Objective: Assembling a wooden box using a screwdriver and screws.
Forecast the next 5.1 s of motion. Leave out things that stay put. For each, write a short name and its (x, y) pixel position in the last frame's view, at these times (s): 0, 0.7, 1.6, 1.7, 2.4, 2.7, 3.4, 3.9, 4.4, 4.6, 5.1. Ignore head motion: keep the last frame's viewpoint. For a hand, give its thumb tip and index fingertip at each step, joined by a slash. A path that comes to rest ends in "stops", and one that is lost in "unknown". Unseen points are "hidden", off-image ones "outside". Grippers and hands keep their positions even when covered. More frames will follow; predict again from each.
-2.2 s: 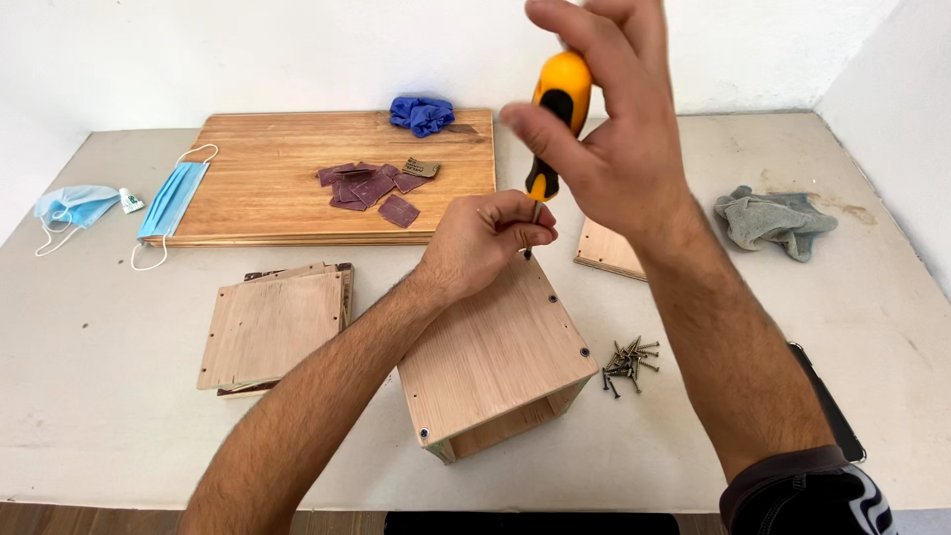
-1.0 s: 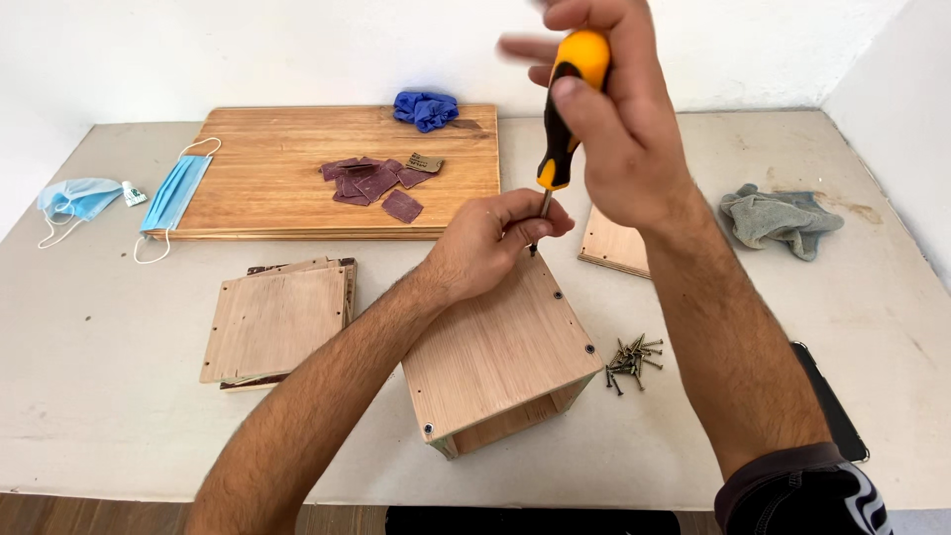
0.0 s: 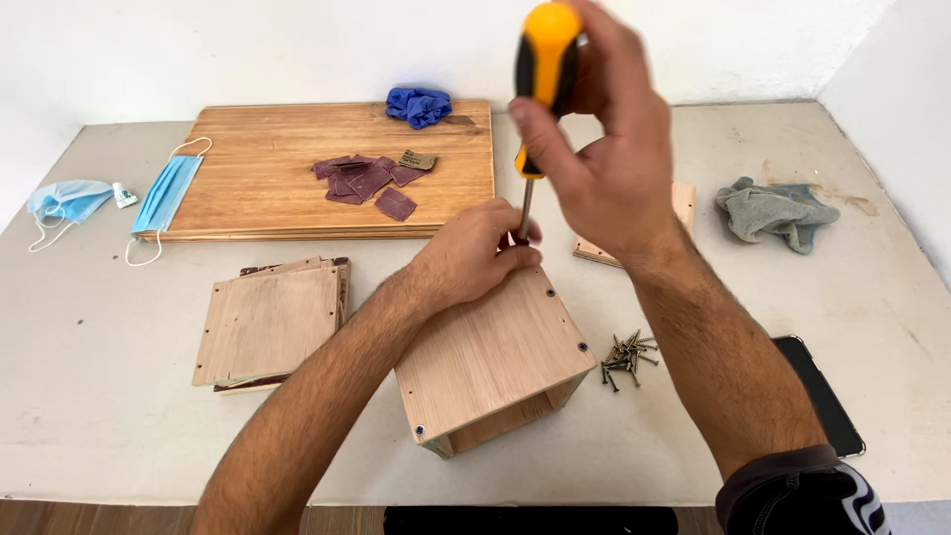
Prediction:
yellow and black screwdriver: (538, 116) (844, 189) (729, 218) (721, 219) (303, 212) (317, 208) (314, 206) (289, 217) (275, 220) (274, 220) (286, 225)
dark screw: (522, 244) (536, 224) hidden hidden hidden hidden hidden hidden hidden hidden hidden
dark screw: hidden hidden (395, 305) (395, 305) (381, 317) (385, 313) (380, 313) stops
left hand: (537, 254)/(536, 243) (556, 192)/(501, 216) (478, 229)/(489, 226) (452, 221)/(461, 219) (366, 296)/(388, 306) (374, 292)/(392, 303) (378, 285)/(387, 291) (387, 294)/(378, 293) (381, 295)/(375, 287) (381, 293)/(363, 300) (375, 281)/(385, 281)
right hand: (518, 100)/(566, 7) (884, 167)/(913, 102) (774, 180)/(768, 110) (766, 174)/(777, 101) (239, 234)/(260, 117) (253, 229)/(287, 110) (267, 208)/(259, 108) (255, 191)/(207, 135) (268, 193)/(181, 95) (232, 262)/(190, 150) (218, 222)/(199, 144)

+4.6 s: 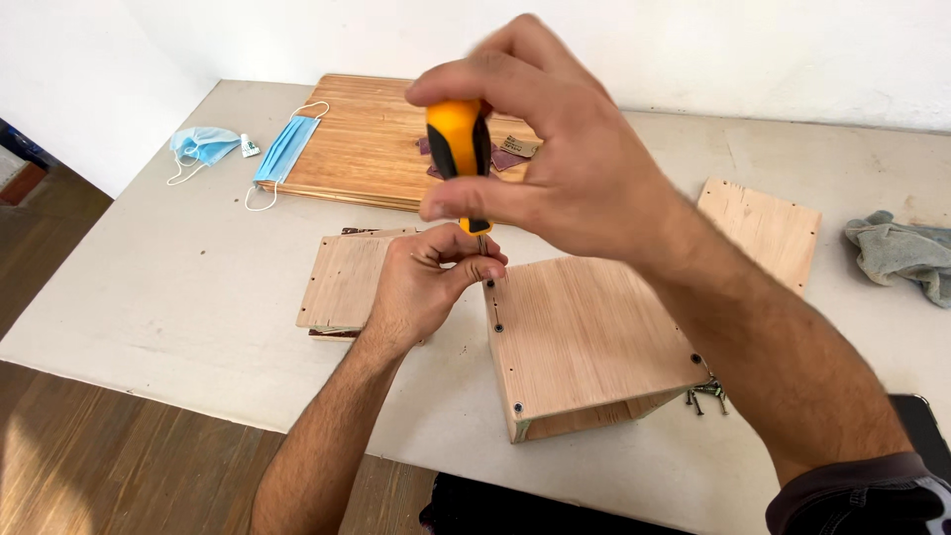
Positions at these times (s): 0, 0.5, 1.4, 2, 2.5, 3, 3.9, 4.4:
yellow and black screwdriver: (467, 172) (474, 179) (472, 178) (467, 173) (472, 176) (473, 178) (497, 174) (470, 161)
left hand: (502, 265)/(485, 268) (501, 252)/(509, 254) (502, 260)/(502, 254) (489, 247)/(503, 253) (503, 257)/(495, 255) (495, 246)/(506, 250) (517, 260)/(494, 260) (510, 260)/(486, 259)
right hand: (420, 207)/(415, 96) (417, 168)/(421, 92) (416, 155)/(426, 85) (461, 131)/(422, 77) (425, 166)/(423, 93) (432, 140)/(421, 99) (419, 149)/(445, 99) (414, 168)/(420, 44)

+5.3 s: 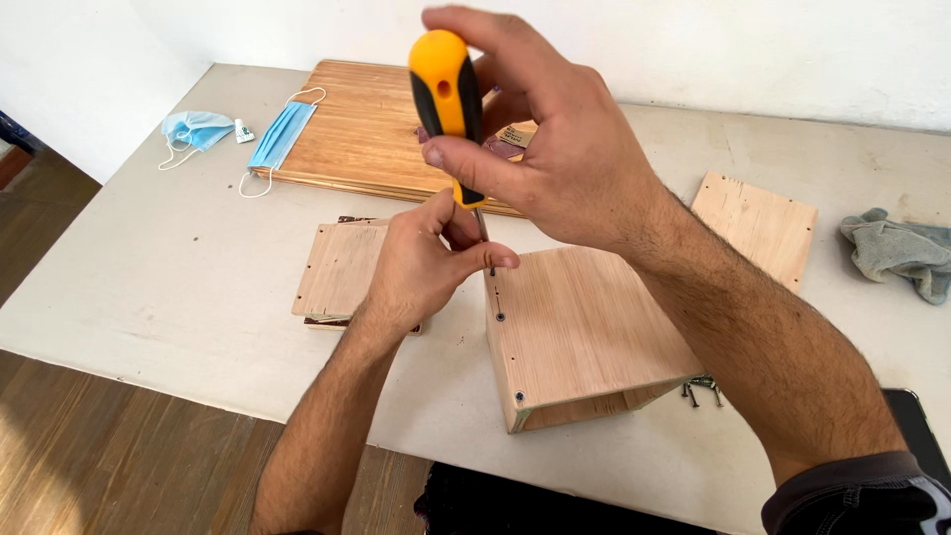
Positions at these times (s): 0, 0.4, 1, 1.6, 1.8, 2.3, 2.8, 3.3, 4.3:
yellow and black screwdriver: (458, 137) (490, 136) (866, 173) outside outside (943, 216) (850, 152) (779, 172) (827, 162)
dark screw: (492, 270) (492, 272) (501, 237) hidden hidden hidden hidden hidden hidden
left hand: (517, 256)/(465, 247) (518, 260)/(481, 251) (519, 241)/(501, 247) (580, 252)/(583, 253) (595, 250)/(596, 246) (569, 174)/(577, 170) (704, 285)/(701, 285) (695, 283)/(691, 284) (724, 275)/(708, 271)
right hand: (436, 148)/(429, 24) (442, 139)/(447, 23) outside/(869, 110) outside outside outside (815, 119)/(896, 61) (750, 146)/(840, 52) (860, 131)/(879, 56)

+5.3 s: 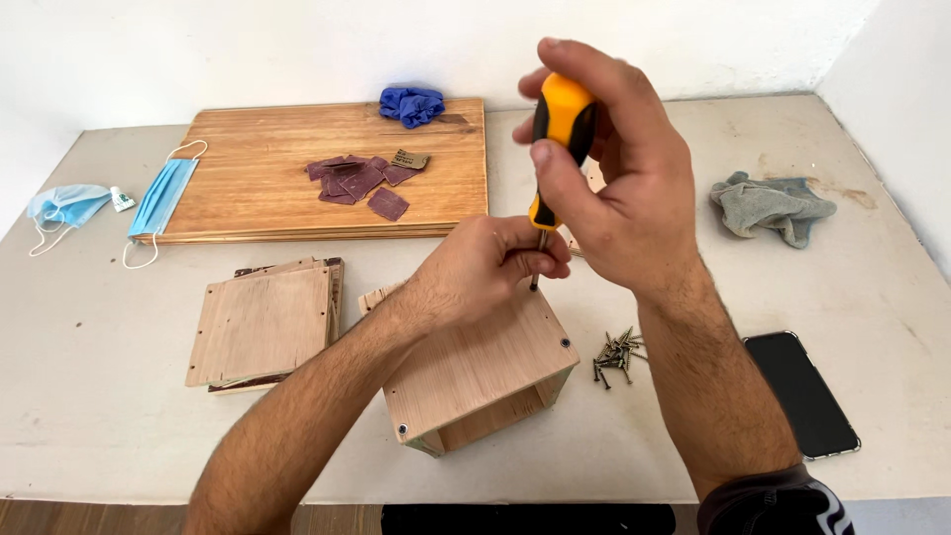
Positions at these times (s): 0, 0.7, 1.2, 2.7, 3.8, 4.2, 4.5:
left hand: (540, 256)/(564, 264) (562, 265)/(556, 264) (562, 263)/(556, 259) (554, 243)/(554, 257) (567, 270)/(540, 260) (552, 262)/(557, 262) (573, 280)/(543, 252)
right hand: (546, 143)/(551, 57) (527, 144)/(576, 27) (516, 153)/(563, 24) (498, 157)/(542, 49) (494, 149)/(558, 37) (530, 138)/(540, 57) (524, 139)/(552, 46)

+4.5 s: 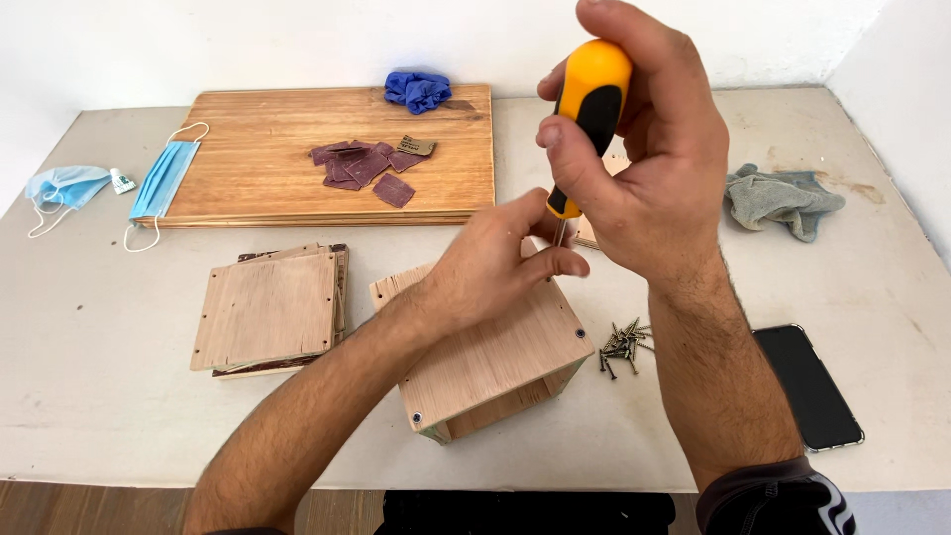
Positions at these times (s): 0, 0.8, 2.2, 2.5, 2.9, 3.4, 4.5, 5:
yellow and black screwdriver: (580, 149) (594, 151) (794, 248) (789, 217) (753, 212) (502, 174) (314, 242) (302, 238)
dark screw: hidden hidden (405, 331) (405, 331) (405, 331) hidden hidden (371, 342)
left hand: (590, 267)/(558, 239) (586, 275)/(551, 259) (481, 166)/(473, 176) (491, 233)/(489, 242) (470, 214)/(479, 217) (447, 323)/(469, 267) (368, 322)/(398, 332) (366, 323)/(397, 298)
right hand: (551, 117)/(588, 18) (550, 126)/(613, 12) (836, 206)/(863, 155) (808, 183)/(832, 139) (834, 193)/(796, 132) (536, 115)/(565, 47) (245, 276)/(269, 138) (230, 243)/(236, 139)

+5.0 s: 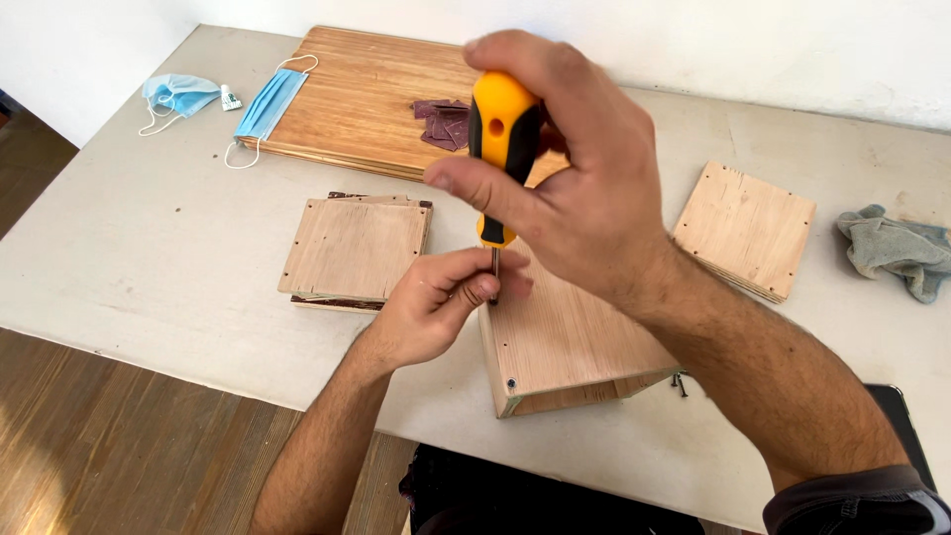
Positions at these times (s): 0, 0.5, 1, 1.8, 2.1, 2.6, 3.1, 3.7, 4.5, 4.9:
yellow and black screwdriver: (501, 178) (521, 186) (569, 201) (569, 203) (527, 201) (557, 198) (559, 199) (570, 189) (580, 195) (577, 182)
wooden box: (575, 334) (582, 306) (574, 307) (562, 314) (561, 315) (564, 315) (560, 310) (556, 311) (565, 311) (554, 313)
dark screw: (493, 300) (518, 304) stops
left hand: (496, 280)/(523, 262) (520, 271)/(531, 288) (573, 390)/(514, 267) (546, 327)/(512, 274) (546, 328)/(511, 276) (545, 321)/(512, 274) stops
right hand: (426, 169)/(474, 61) (488, 180)/(466, 71) (531, 130)/(562, 123) (613, 164)/(568, 199) (502, 125)/(476, 181) (539, 175)/(592, 178) (586, 84)/(571, 121) (649, 84)/(581, 134) (710, 108)/(621, 189) (654, 63)/(578, 104)

